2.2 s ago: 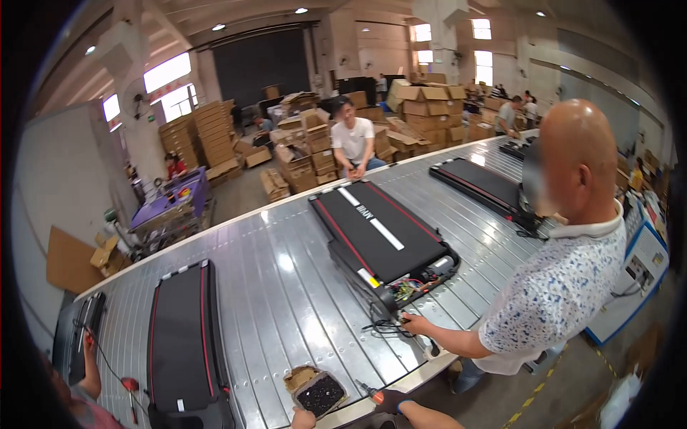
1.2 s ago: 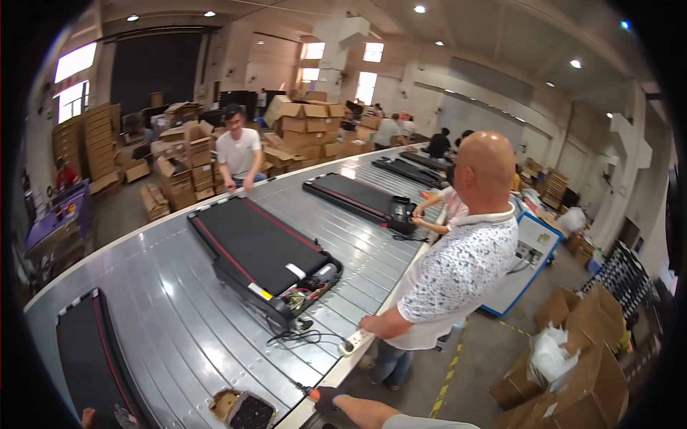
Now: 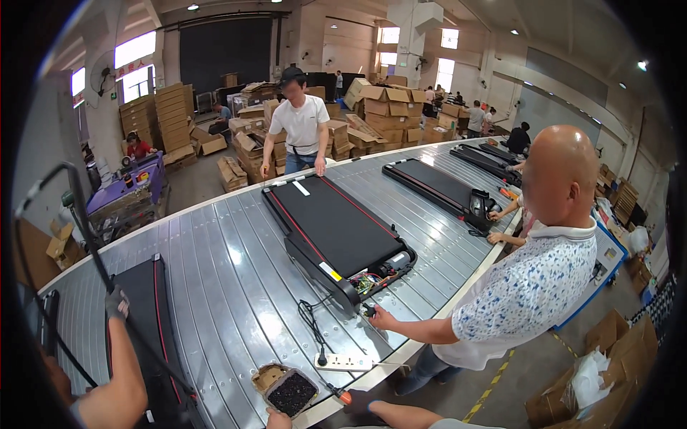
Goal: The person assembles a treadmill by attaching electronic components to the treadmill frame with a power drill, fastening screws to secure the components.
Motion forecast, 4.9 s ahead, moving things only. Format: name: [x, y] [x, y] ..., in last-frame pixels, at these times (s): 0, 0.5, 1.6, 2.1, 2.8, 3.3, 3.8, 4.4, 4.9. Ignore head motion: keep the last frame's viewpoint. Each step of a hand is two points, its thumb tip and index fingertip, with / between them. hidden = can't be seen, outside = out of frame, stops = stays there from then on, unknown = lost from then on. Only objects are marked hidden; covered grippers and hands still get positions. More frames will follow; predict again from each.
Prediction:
cardboard box of black screws: [289, 391] [292, 391] [300, 399] [300, 409] [306, 402] [309, 404] [286, 415] [278, 412] [277, 392]
orange electric screwdriver: [345, 397] [348, 395] [372, 394] [374, 393] hidden hidden [354, 411] [351, 405] [403, 414]
left hand: [283, 409]/[283, 410] [291, 412]/[290, 415] [296, 422]/[279, 419] outside [303, 424]/[294, 422] [304, 423]/[295, 419] outside outside [269, 410]/[266, 403]
right hand: [344, 408]/[347, 399] [346, 407]/[351, 395] [370, 406]/[374, 395] [388, 329]/[389, 325] [432, 325]/[425, 326] [361, 374]/[354, 373] [363, 419]/[361, 406] [350, 415]/[354, 400] [394, 427]/[403, 416]

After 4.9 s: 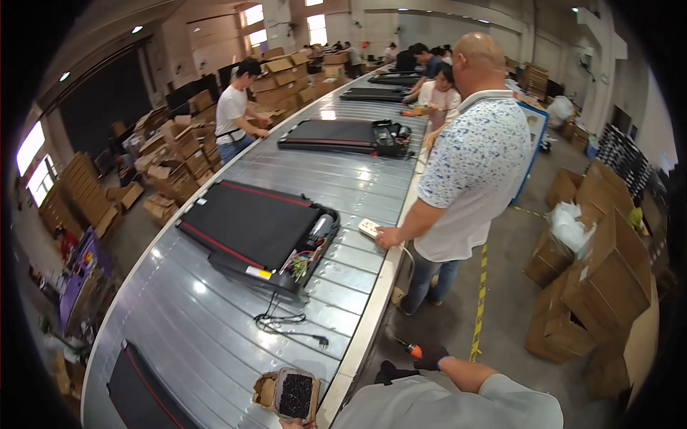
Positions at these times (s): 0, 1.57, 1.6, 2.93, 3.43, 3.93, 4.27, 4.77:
cardboard box of black screws: [293, 394] [309, 243] stops
orange electric screwdriver: [415, 351] [368, 224] stops
black plastic motor cover: [255, 277] [255, 277] [255, 277] [255, 277] [255, 277] [255, 277] [255, 277] [293, 307]
left hand: [299, 414]/[293, 409] [329, 359]/[331, 359] [333, 337]/[338, 335] [379, 297]/[373, 298] [375, 298]/[373, 299] [376, 295]/[374, 297] [366, 354]/[369, 342] [345, 374]/[344, 363]
right hand: [416, 366]/[418, 352] [347, 244]/[345, 248] [352, 240]/[348, 245] [382, 290]/[380, 283] [375, 280]/[375, 276] [377, 283]/[375, 280] [376, 282]/[375, 278] [378, 278]/[374, 274]

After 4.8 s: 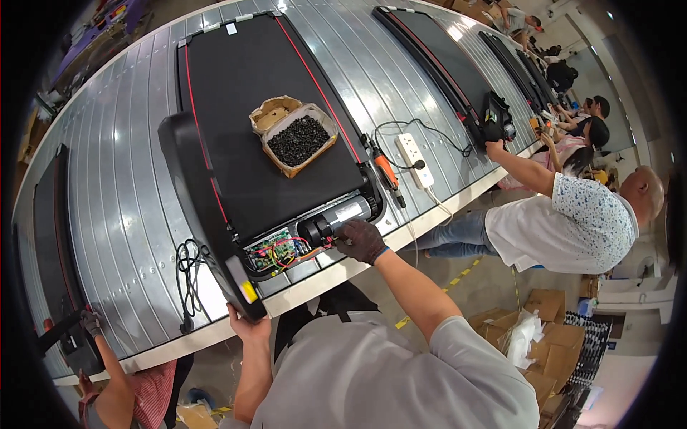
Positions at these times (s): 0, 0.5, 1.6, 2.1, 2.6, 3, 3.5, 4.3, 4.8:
black plastic motor cover: [207, 220] [331, 256] [338, 271] [337, 273] [336, 272] [336, 242] [333, 232] [342, 241] [302, 250]
left hand: [228, 302]/[235, 291] [234, 299]/[227, 290] [282, 321]/[251, 311] [278, 318]/[248, 309] [268, 313]/[241, 307] [256, 311]/[237, 307] [250, 311]/[231, 309] [234, 297]/[210, 293] [211, 254]/[199, 261]
right hand: [339, 243]/[341, 236] [419, 220]/[405, 218] [340, 254]/[321, 244] [342, 252]/[328, 243] [370, 235]/[355, 217] [448, 210]/[421, 209] [420, 220]/[422, 207] [393, 218]/[404, 207] [347, 184]/[359, 170]

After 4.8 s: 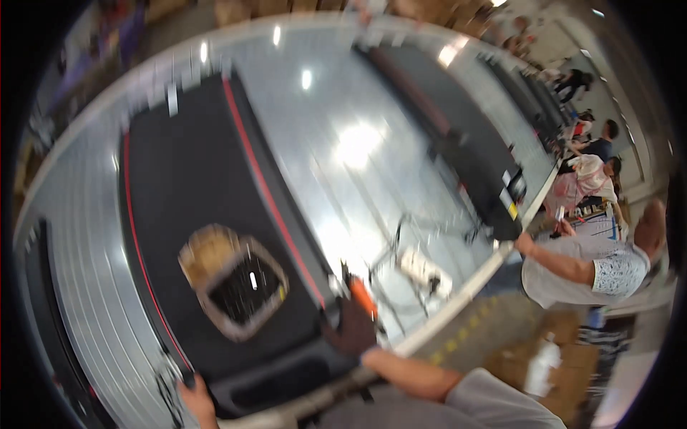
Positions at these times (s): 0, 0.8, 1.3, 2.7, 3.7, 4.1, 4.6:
orange electric screwdriver: [362, 296] [184, 332] [203, 323] outside outside outside outside
black plastic motor cover: [281, 381] hidden hidden [149, 350] stops
left hand: [195, 374]/[187, 375] [121, 357]/[118, 346] [170, 392]/[165, 375] [98, 320]/[96, 313] [97, 321]/[97, 317] [90, 315]/[91, 313] [118, 420]/[120, 420]
right hand: [325, 320]/[339, 299] [179, 350]/[186, 346] [210, 342]/[212, 322] outside outside outside outside

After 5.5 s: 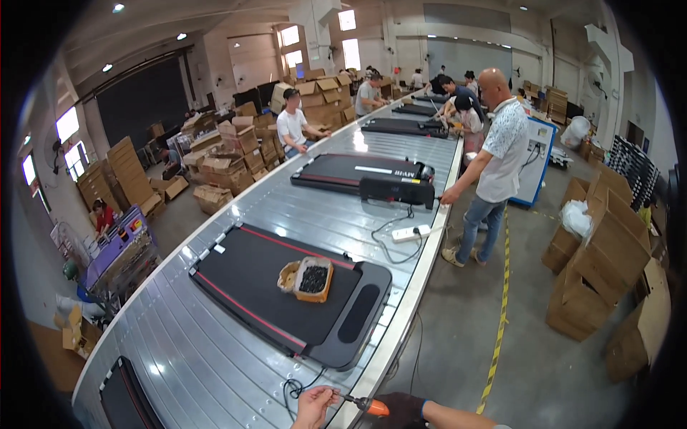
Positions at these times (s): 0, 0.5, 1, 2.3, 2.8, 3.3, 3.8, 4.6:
orange electric screwdriver: [377, 408] [284, 381] [283, 373] [281, 376] [300, 382] [357, 359] [374, 363] [394, 364]
left hand: [330, 387]/[333, 386] [293, 352]/[298, 356] [298, 348]/[302, 352] [327, 336]/[324, 324] [312, 281]/[311, 278] [314, 279]/[315, 280] [342, 327]/[345, 333] [362, 349]/[367, 349]
right hand: [379, 419]/[379, 412] [273, 384]/[279, 382] [274, 371]/[280, 372] [265, 392]/[271, 391] [287, 383]/[296, 377] [344, 366]/[359, 361] [372, 373]/[380, 362] [399, 373]/[399, 366]

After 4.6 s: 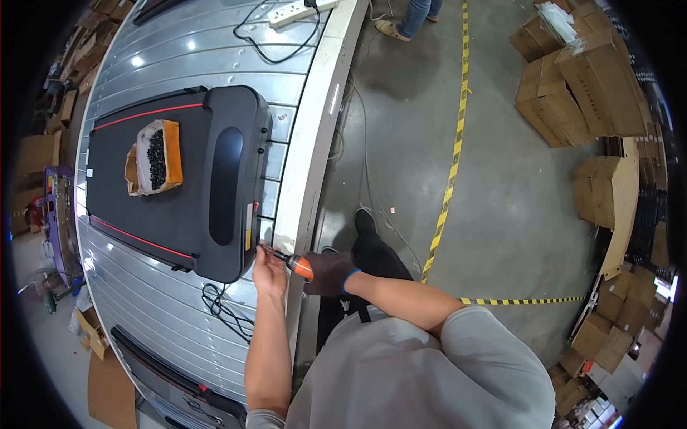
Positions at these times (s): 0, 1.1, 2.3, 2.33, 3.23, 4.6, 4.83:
orange electric screwdriver: [304, 268] [295, 247] [268, 208] [261, 205] [334, 156] [296, 122] [321, 114]
left hand: [257, 246]/[265, 240] [250, 246]/[226, 221] [149, 167]/[153, 166] [154, 168]/[160, 167] [266, 143]/[276, 142] [240, 127]/[220, 97] [156, 118]/[153, 113]
right hand: [312, 286]/[313, 264] [301, 260]/[303, 246] [258, 232]/[278, 204] [251, 231]/[269, 202] [336, 176]/[338, 158] [303, 134]/[307, 125] [321, 128]/[328, 114]

